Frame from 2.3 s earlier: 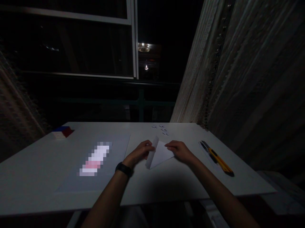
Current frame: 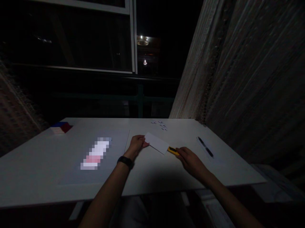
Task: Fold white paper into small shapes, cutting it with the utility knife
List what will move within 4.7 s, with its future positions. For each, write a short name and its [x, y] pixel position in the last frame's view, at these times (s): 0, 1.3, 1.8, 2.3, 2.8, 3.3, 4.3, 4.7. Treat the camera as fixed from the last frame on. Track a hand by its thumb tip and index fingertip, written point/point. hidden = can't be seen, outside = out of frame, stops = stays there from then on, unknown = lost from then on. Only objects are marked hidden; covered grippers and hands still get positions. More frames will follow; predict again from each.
white paper folded into a triangle: [156, 144] [152, 155] [152, 156] [152, 157] [152, 157] [149, 156] stops
yellow utility knife: [175, 153] [174, 154] [175, 155] [174, 158] [173, 160] [173, 160] [169, 161] [170, 158]
left hand: [147, 138]/[147, 137] [159, 151]/[161, 144] [159, 152]/[160, 143] [159, 151]/[160, 143] [159, 151]/[160, 143] [151, 146]/[154, 139] unknown
right hand: [179, 156]/[174, 150] [172, 157]/[169, 152] [172, 157]/[168, 154] [172, 160]/[169, 157] [170, 162]/[168, 159] [171, 162]/[168, 158] [167, 162]/[165, 160] [170, 159]/[168, 158]

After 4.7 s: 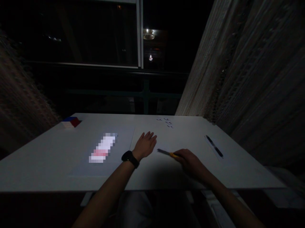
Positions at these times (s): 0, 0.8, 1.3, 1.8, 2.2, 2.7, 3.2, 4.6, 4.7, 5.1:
white paper folded into a triangle: [152, 152] [157, 148] [157, 145] [148, 153] [146, 154] [145, 155] hidden [149, 150] stops
yellow utility knife: [176, 156] [172, 140] [168, 153] [169, 153] [168, 152] [166, 153] [164, 154] [177, 135] [189, 132] [218, 142]
white paper strip: [216, 149] [216, 149] [216, 149] [216, 149] [216, 149] [216, 149] [216, 149] [216, 149] [216, 149] [154, 134]
left hand: [156, 142]/[158, 138] [152, 144]/[156, 143] [153, 141]/[154, 141] [152, 142]/[153, 136] stops
right hand: [177, 157]/[174, 156] [172, 133]/[170, 133] [167, 154]/[167, 153] [166, 154]/[163, 151] [167, 155]/[163, 151] [166, 155]/[162, 152] [165, 156]/[161, 153] [179, 137]/[179, 133] [189, 133]/[190, 130] [215, 143]/[220, 142]

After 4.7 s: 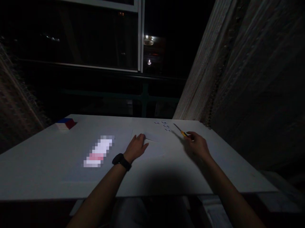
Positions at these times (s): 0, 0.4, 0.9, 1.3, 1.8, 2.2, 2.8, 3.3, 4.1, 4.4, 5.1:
yellow utility knife: [187, 136] [215, 146] [221, 150] stops
black pen: [211, 152] [211, 152] [201, 139] [198, 139] [229, 139] [229, 143] [215, 144] [209, 146] [210, 150] stops
white paper strip: [150, 137] [152, 137] [148, 136] [151, 132] [183, 132] [207, 148] [205, 146] [208, 148] [212, 153] stops
left hand: [147, 143]/[147, 139] [148, 141]/[149, 132] [144, 130]/[139, 126] [149, 131]/[147, 130] [179, 136]/[183, 134] [206, 153]/[211, 154] [210, 160]/[214, 160] [168, 138]/[166, 138] [152, 151]/[150, 146] [150, 150]/[148, 150] [159, 140]/[155, 142]
right hand: [187, 137]/[188, 133] [212, 147]/[216, 146] [193, 139]/[198, 145] [194, 144]/[195, 140] [222, 144]/[223, 140] [220, 149]/[224, 149] [213, 147]/[212, 148] [208, 150]/[205, 145] [192, 148]/[191, 146] [158, 152]/[160, 151] [178, 138]/[178, 140]

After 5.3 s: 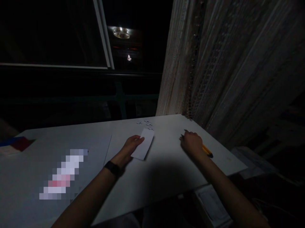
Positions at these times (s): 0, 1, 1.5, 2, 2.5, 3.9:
yellow utility knife: [203, 147] [201, 133] [193, 134] [191, 130] [200, 129] [206, 131]
black pen: [188, 141] [203, 133] [192, 130] [192, 129] [202, 126] [208, 131]
white paper strip: [143, 144] [189, 144] [188, 145] [191, 143] [195, 140] [195, 138]
left hand: [146, 138]/[142, 141] [186, 142]/[184, 140] [185, 146]/[182, 141] unknown
right hand: [182, 137]/[184, 137] [197, 135]/[202, 139] [190, 135]/[192, 135] [186, 136]/[189, 135] [192, 134]/[196, 130] [200, 140]/[204, 137]

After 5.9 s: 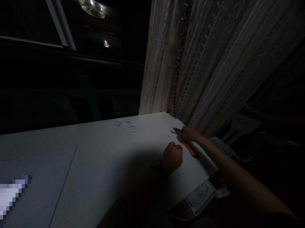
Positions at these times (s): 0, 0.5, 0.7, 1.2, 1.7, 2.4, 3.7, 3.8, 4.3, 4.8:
yellow utility knife: [188, 146] [188, 146] [188, 146] [188, 149] [192, 144] [188, 144] [186, 143] [186, 143] [184, 144] [181, 144]
black pen: [181, 132] [176, 140] [175, 141] [175, 146] [173, 145] [171, 146] [176, 140] stops
left hand: [180, 154]/[181, 155] [177, 155]/[176, 157] [160, 156]/[161, 157] [164, 167]/[166, 158] [178, 159]/[182, 153] [179, 157]/[179, 157] [179, 156]/[179, 155] [182, 160]/[180, 156] [184, 163]/[181, 152] [189, 166]/[181, 151]
right hand: [178, 137]/[182, 132] [178, 140]/[177, 137] [178, 142]/[177, 141] [183, 139]/[187, 138] [188, 142]/[189, 139] [185, 143]/[186, 142] [188, 143]/[188, 144] [188, 143]/[188, 144] [185, 144]/[186, 144] [184, 145]/[185, 144]

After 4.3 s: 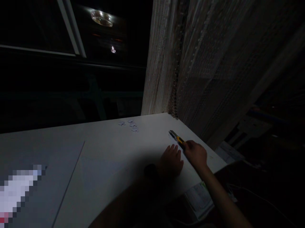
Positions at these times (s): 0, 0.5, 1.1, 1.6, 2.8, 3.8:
white paper folded into a triangle: [101, 174] [101, 174] [101, 174] [105, 181] [110, 183] [111, 165]
yellow utility knife: [183, 143] [180, 143] [184, 150] stops
left hand: [183, 162]/[181, 151] [187, 164]/[181, 150] [111, 173]/[111, 159] [113, 171]/[111, 162] [115, 169]/[108, 176] [107, 157]/[110, 162]
right hand: [185, 143]/[186, 144] [184, 144]/[185, 144] [118, 167]/[123, 163] [123, 164]/[126, 163] [123, 152]/[130, 153] [121, 151]/[123, 153]

